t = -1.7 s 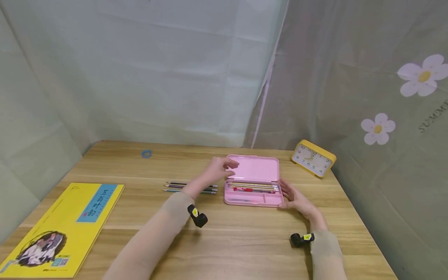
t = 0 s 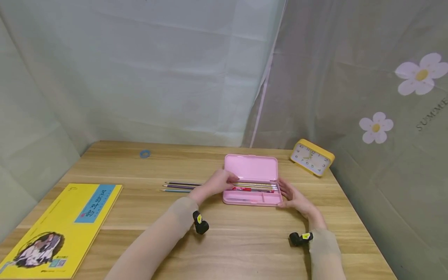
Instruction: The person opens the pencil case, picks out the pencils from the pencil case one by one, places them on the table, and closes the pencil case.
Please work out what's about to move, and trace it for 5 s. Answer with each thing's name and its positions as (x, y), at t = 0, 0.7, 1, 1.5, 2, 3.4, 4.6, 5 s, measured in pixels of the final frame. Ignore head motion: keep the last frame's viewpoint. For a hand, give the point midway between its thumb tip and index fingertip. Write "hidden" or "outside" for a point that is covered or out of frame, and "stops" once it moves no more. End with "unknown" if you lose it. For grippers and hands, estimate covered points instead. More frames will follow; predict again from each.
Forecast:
pale yellow pencil: (252, 184) (252, 184) (252, 184) (252, 184) (252, 184) (230, 176) (185, 177) (188, 184)
left hand: (229, 183) (231, 183) (231, 183) (231, 183) (232, 183) (206, 174) (157, 175) (159, 184)

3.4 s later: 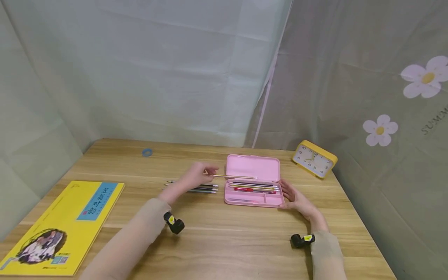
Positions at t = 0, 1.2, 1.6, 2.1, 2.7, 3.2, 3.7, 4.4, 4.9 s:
pale yellow pencil: (232, 177) (188, 176) (190, 184) (192, 191) (190, 192) (190, 194) (190, 195) (176, 194) (176, 194)
left hand: (208, 174) (159, 174) (161, 183) (165, 189) (164, 191) (164, 192) (165, 193) (179, 184) (206, 170)

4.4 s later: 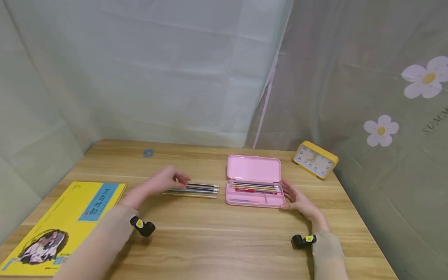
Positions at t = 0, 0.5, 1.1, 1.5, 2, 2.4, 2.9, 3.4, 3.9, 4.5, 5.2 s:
left hand: (180, 184) (207, 171) (226, 175) (229, 181) (230, 185) stops

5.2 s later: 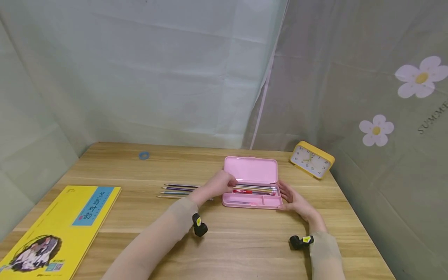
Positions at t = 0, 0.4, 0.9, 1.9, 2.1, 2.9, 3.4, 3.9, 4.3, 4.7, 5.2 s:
bright yellow pencil: (251, 187) (250, 188) (249, 187) (213, 170) (204, 171) (189, 192) (188, 200) stops
left hand: (228, 188) (227, 187) (223, 183) (184, 170) (174, 170) (157, 189) (158, 198) (159, 200) (158, 201) (158, 201) (161, 196)

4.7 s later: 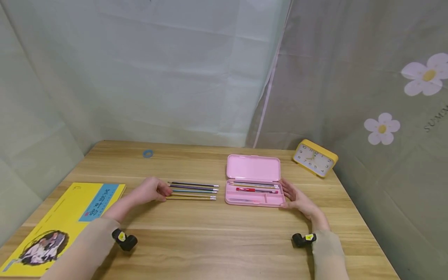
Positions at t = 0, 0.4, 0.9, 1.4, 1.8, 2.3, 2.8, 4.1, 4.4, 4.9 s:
bright yellow pencil: (189, 198) (171, 198) stops
left hand: (161, 198) (164, 193) (184, 179) (204, 168) (218, 169) (229, 176) (232, 181) (233, 185) stops

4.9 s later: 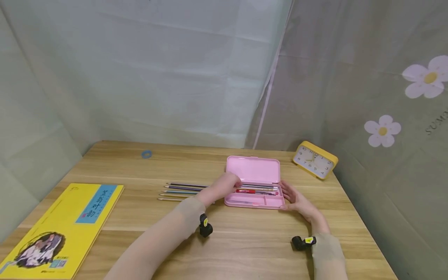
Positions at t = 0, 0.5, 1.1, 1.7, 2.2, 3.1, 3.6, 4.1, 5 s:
tan pencil: (254, 187) (255, 185) (244, 171) (205, 184) (191, 202) (189, 205) (194, 206) stops
left hand: (232, 187) (232, 184) (214, 170) (173, 182) (162, 199) (164, 201) (201, 180) (227, 174) (232, 186)

